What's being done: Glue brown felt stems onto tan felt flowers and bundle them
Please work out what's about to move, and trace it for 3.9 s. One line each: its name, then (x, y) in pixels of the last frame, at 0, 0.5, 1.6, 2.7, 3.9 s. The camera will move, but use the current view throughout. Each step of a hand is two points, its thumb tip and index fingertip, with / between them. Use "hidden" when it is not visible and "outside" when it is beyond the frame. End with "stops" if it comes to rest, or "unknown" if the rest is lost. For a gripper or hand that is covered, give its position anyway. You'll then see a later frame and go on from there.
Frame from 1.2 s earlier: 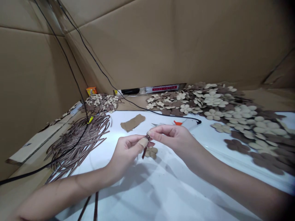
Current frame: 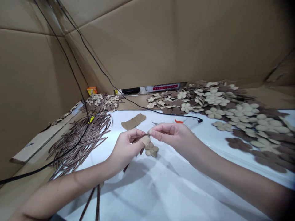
folded brown felt stem: (142, 146) (146, 146) (148, 148) (144, 149) (130, 156)
left hand: (151, 137)/(149, 140) (149, 134)/(148, 141) (153, 135)/(152, 143) (149, 138)/(148, 143) (142, 151)/(142, 154)
right hand: (149, 131)/(149, 138) (148, 131)/(147, 137) (149, 132)/(148, 138) (149, 133)/(147, 138) (159, 153)/(155, 148)

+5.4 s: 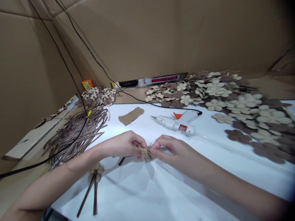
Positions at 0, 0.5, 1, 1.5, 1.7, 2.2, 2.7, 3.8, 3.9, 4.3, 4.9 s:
folded brown felt stem: (125, 157) (132, 154) (127, 153) (125, 155) (122, 161) hidden hidden hidden hidden (150, 152) hidden
left hand: (149, 154)/(149, 158) (146, 146)/(143, 157) (146, 144)/(143, 151) (145, 145)/(144, 150) (144, 146)/(142, 151) (145, 148)/(142, 152) (145, 145)/(139, 151) (147, 147)/(142, 153) (146, 147)/(142, 153) (144, 147)/(142, 153) (147, 148)/(142, 152)
right hand: (152, 148)/(152, 156) (150, 147)/(153, 156) (150, 146)/(151, 154) (152, 146)/(153, 153) (153, 148)/(153, 155) (153, 150)/(153, 158) (153, 149)/(155, 158) (165, 158)/(149, 156) (165, 158)/(149, 156) (165, 158)/(149, 155) (160, 160)/(149, 158)

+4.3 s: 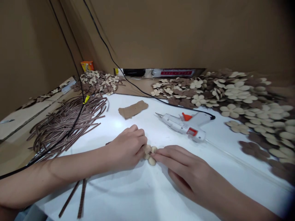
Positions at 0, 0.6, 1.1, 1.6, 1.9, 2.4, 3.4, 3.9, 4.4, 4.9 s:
folded brown felt stem: (150, 153) hidden hidden hidden (145, 152) (140, 153) (133, 167) (145, 173) (146, 174) (154, 171)
tan felt flower: (151, 155) (151, 155) (152, 156) (151, 156) (152, 156) (152, 158) (151, 157) (157, 158) (159, 156) (159, 152)
left hand: (144, 147)/(141, 153) (147, 149)/(141, 152) (145, 148)/(141, 153) (145, 147)/(140, 154) (146, 139)/(136, 148) (145, 133)/(144, 134) (148, 162)/(149, 160) (157, 160)/(152, 161) (165, 157)/(159, 158) (165, 151)/(149, 154)
right hand: (168, 164)/(150, 157) (162, 166)/(149, 160) (165, 165)/(152, 162) (166, 163)/(153, 161) (167, 163)/(153, 160) (170, 161)/(155, 156) (158, 156)/(156, 161) (165, 154)/(153, 142) (172, 143)/(159, 137) (162, 152)/(161, 161)

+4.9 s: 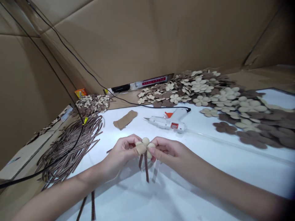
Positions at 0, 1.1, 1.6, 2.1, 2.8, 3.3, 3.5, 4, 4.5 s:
folded brown felt stem: (145, 165) (110, 127) (106, 123) (62, 103) outside outside outside outside outside
tan felt flower: (146, 148) (109, 114) (107, 111) (57, 90) outside outside outside outside outside
tan felt flower with brown stem: (126, 143) (126, 143) (126, 143) (120, 148) hidden hidden hidden hidden hidden
pile of brown felt strips: (70, 146) (70, 146) (70, 146) (70, 146) (70, 146) (70, 146) (73, 143) (73, 149) (75, 149)
left hand: (148, 145)/(139, 152) (113, 111)/(111, 115) (102, 113)/(105, 113) (56, 87)/(58, 90) outside outside outside outside outside
right hand: (148, 147)/(151, 156) (147, 156)/(157, 176) (144, 150)/(142, 150) (128, 148)/(123, 144) (85, 100)/(88, 97) (102, 134)/(105, 127) (83, 125)/(83, 121) (80, 137)/(82, 132) (85, 133)/(88, 128)

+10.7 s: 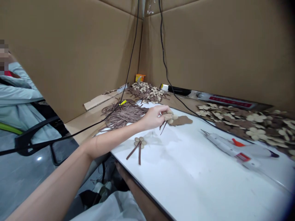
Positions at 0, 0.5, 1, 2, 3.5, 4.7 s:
folded brown felt stem: (164, 126) (160, 116) (144, 103) (142, 87) (200, 140) (176, 123)
tan felt flower: (169, 117) (166, 107) (154, 94) (148, 77) (197, 125) (171, 115)
pile of brown felt strips: (124, 115) (124, 115) (124, 115) (130, 113) stops
left hand: (171, 115)/(169, 118) (170, 105)/(164, 108) (155, 91)/(152, 93) (148, 76)/(147, 80) (204, 128)/(196, 126) (173, 114)/(173, 114)

